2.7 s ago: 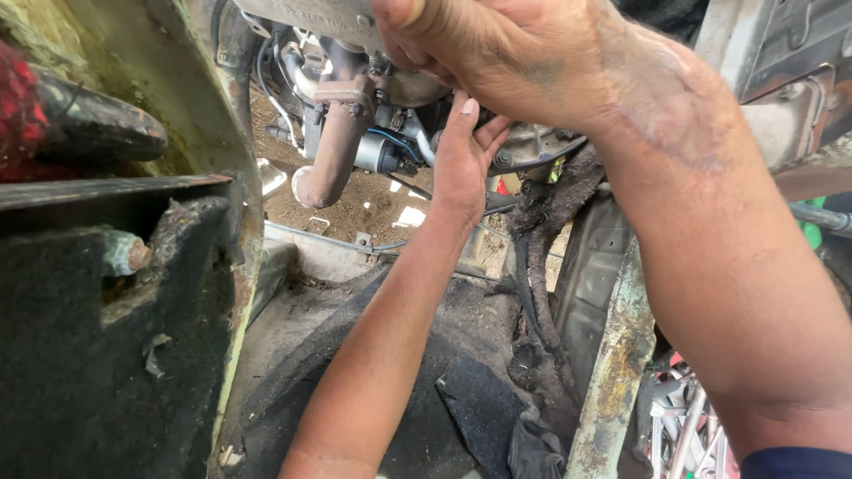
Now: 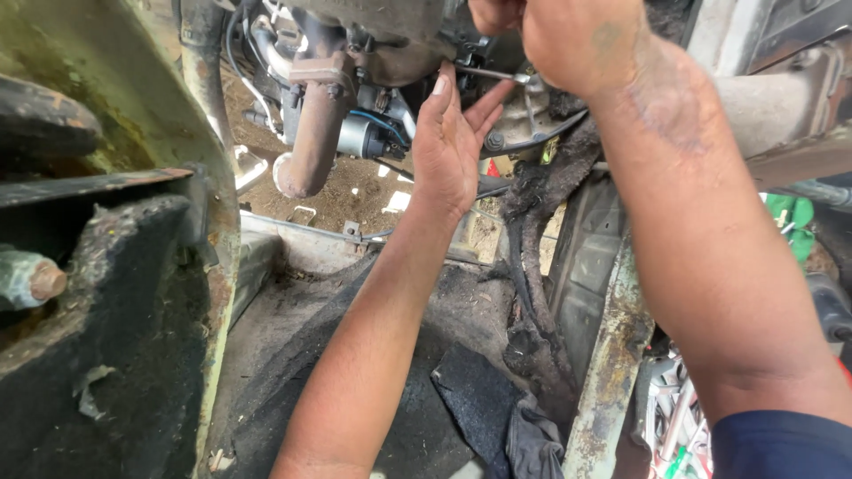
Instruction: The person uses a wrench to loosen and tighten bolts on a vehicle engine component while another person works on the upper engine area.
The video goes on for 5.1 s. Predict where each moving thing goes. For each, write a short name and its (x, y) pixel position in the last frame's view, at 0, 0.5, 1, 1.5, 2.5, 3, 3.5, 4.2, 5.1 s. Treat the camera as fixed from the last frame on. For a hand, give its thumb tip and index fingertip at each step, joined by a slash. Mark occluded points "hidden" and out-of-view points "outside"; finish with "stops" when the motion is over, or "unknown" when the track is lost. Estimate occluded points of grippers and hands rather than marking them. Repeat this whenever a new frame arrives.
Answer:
silver combination wrench: (493, 73) (505, 80) (504, 87) (490, 85) (503, 85) (492, 80) (486, 82) (478, 95) (478, 90)
long metal socket wrench: hidden hidden (629, 10) (525, 9) (507, 205) (548, 94) (525, 95) (498, 111) (503, 105)
left hand: (445, 82)/(449, 60) (444, 83)/(436, 58) (442, 82)/(437, 56) (446, 85)/(442, 55) (450, 88)/(436, 61) (445, 85)/(426, 59) (442, 80)/(430, 59) (428, 80)/(425, 55) (413, 87)/(424, 53)

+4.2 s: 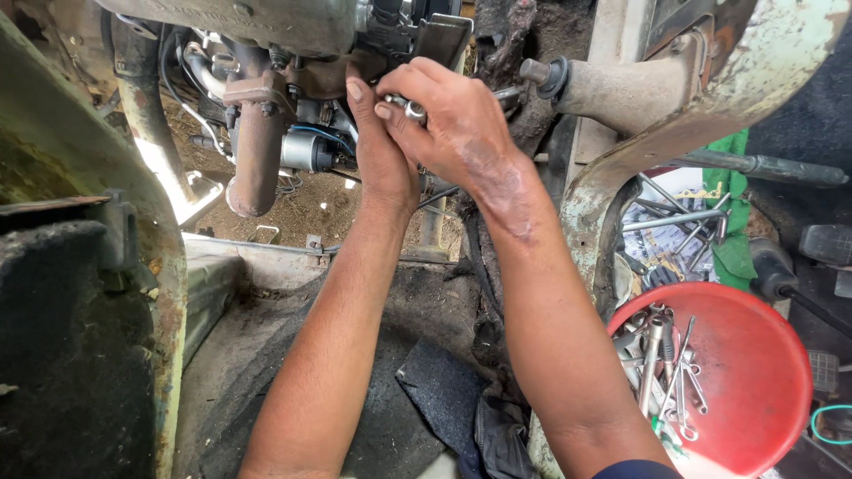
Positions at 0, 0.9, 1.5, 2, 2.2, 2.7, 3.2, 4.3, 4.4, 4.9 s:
silver combination wrench: (394, 100) (393, 95) (400, 83) (398, 86) (376, 82) (378, 83) (365, 109) (405, 80) stops
long metal socket wrench: (415, 113) (418, 107) (427, 97) (426, 97) (426, 93) (439, 91) (401, 118) (464, 88) stops
left hand: (351, 89)/(355, 66) (335, 97)/(353, 64) (330, 97)/(346, 61) (325, 106)/(341, 64) (327, 104)/(342, 66) (310, 115)/(361, 82) (320, 101)/(368, 64) (321, 100)/(337, 67) (325, 100)/(337, 66) (347, 96)/(355, 62)
right hand: (387, 105)/(392, 88) (384, 106)/(378, 83) (392, 89)/(391, 73) (384, 91)/(388, 76) (388, 81)/(390, 74) (394, 79)/(396, 70) (364, 115)/(361, 90) (429, 86)/(425, 78) (434, 85)/(430, 79) (434, 71)/(439, 62)

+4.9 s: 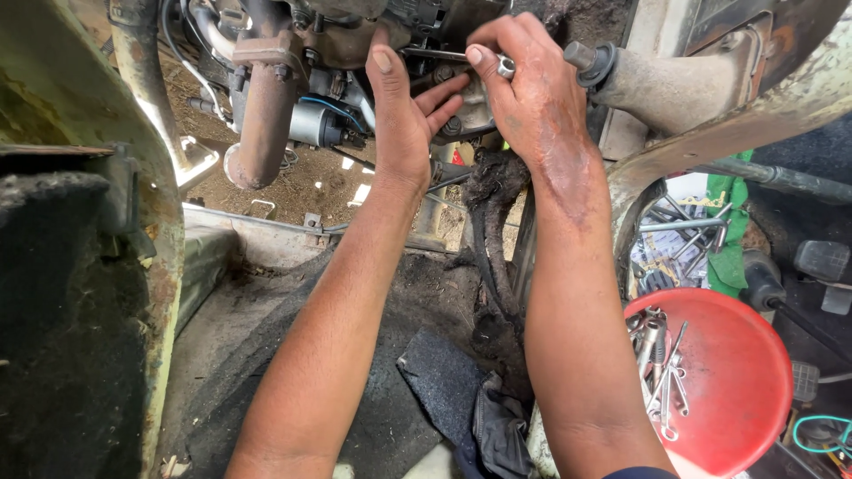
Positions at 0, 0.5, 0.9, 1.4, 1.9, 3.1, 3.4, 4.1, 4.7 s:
silver combination wrench: (445, 55) (456, 55) (464, 55) (473, 55) (473, 54) (474, 55) (473, 58) (480, 67) (477, 65)
long metal socket wrench: (505, 65) (498, 73) (492, 97) (577, 124) (681, 116) hidden hidden (554, 50) hidden
left hand: (376, 66)/(380, 31) (431, 63)/(424, 38) (447, 78)/(416, 45) (443, 69)/(433, 44) (440, 55)/(425, 45) (449, 67)/(426, 47) (446, 66)/(421, 47) (444, 66)/(424, 47) (450, 73)/(415, 38)
right hand: (473, 47)/(477, 38) (447, 50)/(471, 45) (439, 91)/(460, 72) (617, 123)/(552, 130) (785, 107)/(649, 117) unknown

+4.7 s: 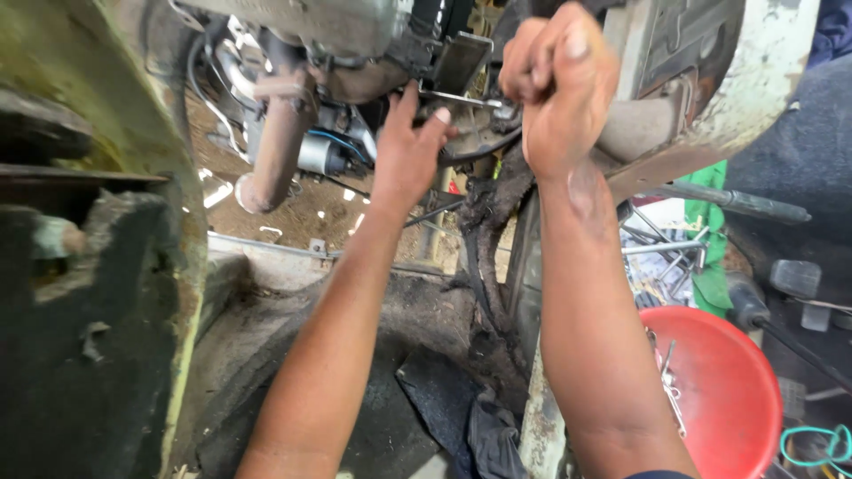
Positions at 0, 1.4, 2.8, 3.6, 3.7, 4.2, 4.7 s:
silver combination wrench: (463, 100) (423, 66) (359, 121) (343, 121) (344, 117) (364, 114) (367, 118)
long metal socket wrench: hidden (472, 154) (424, 130) (399, 144) (404, 139) (428, 129) (423, 116)
left hand: (440, 106)/(409, 76) (412, 85)/(411, 67) (320, 118)/(337, 118) (342, 113)/(339, 97) (339, 112)/(338, 97) (340, 105)/(337, 100) (332, 107)/(331, 108)
right hand: (591, 35)/(550, 78) (417, 165)/(440, 133) (377, 125)/(385, 113) (369, 137)/(376, 133) (372, 136)/(378, 132) (398, 134)/(407, 124) (413, 138)/(416, 122)

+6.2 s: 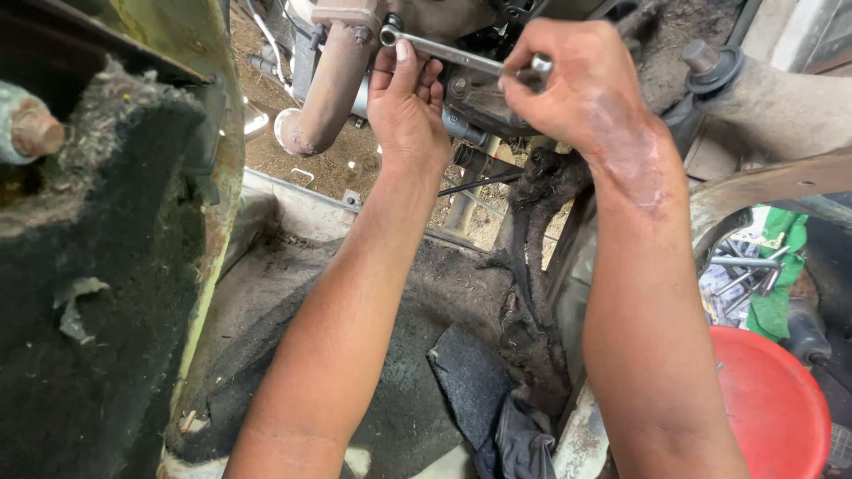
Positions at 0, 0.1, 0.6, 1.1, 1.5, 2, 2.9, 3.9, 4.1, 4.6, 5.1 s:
silver combination wrench: (455, 56) (457, 43) (455, 40) (452, 57) (457, 40) (460, 35) (457, 38) (465, 37) (458, 44) (463, 43) (449, 43)
long metal socket wrench: (539, 64) (554, 59) (542, 73) (517, 70) (562, 47) (560, 63) (559, 59) (573, 48) (538, 56) (566, 63) (537, 81)
left hand: (405, 44)/(403, 43) (400, 44)/(405, 43) (405, 41)/(416, 46) (398, 46)/(406, 43) (390, 51)/(407, 43) (397, 38)/(414, 40) (395, 43)/(411, 43) (397, 37)/(410, 45) (404, 34)/(409, 41) stops
right hand: (506, 81)/(513, 62) (506, 62)/(514, 47) (489, 61)/(498, 46) (504, 94)/(510, 73) (506, 57)/(514, 40) (505, 55)/(515, 37) (500, 60)/(508, 40) (516, 58)/(529, 43) (511, 73)/(517, 55) (514, 60)/(517, 40) (476, 73)/(489, 42)

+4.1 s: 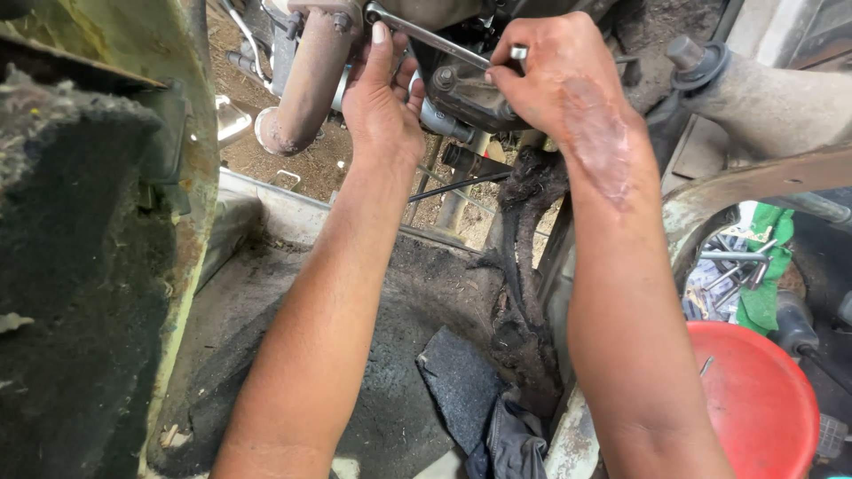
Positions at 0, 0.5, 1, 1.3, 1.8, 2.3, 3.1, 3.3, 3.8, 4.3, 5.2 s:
silver combination wrench: (437, 43) (440, 41) (424, 42) (435, 41) (440, 59) (432, 31) (435, 35) (432, 48) (438, 52) stops
long metal socket wrench: (518, 53) (545, 61) (515, 80) (535, 57) (502, 73) (534, 58) (528, 54) (520, 58) (519, 71) (516, 74) (527, 53)
left hand: (381, 33)/(388, 40) (386, 38)/(394, 42) (382, 38)/(396, 44) (378, 36)/(388, 46) (394, 35)/(395, 45) (372, 34)/(393, 31) (381, 46)/(379, 35) (408, 53)/(382, 32) (385, 44)/(386, 46) (381, 33)/(386, 42) (386, 40)/(397, 34)
right hand: (492, 71)/(497, 53) (492, 58)/(494, 37) (453, 72)/(464, 40) (477, 61)/(487, 46) (498, 90)/(488, 71) (485, 53)/(488, 29) (481, 55)/(493, 35) (484, 76)/(494, 57) (487, 79)/(486, 59) (479, 78)/(482, 57) (476, 72)/(476, 44)

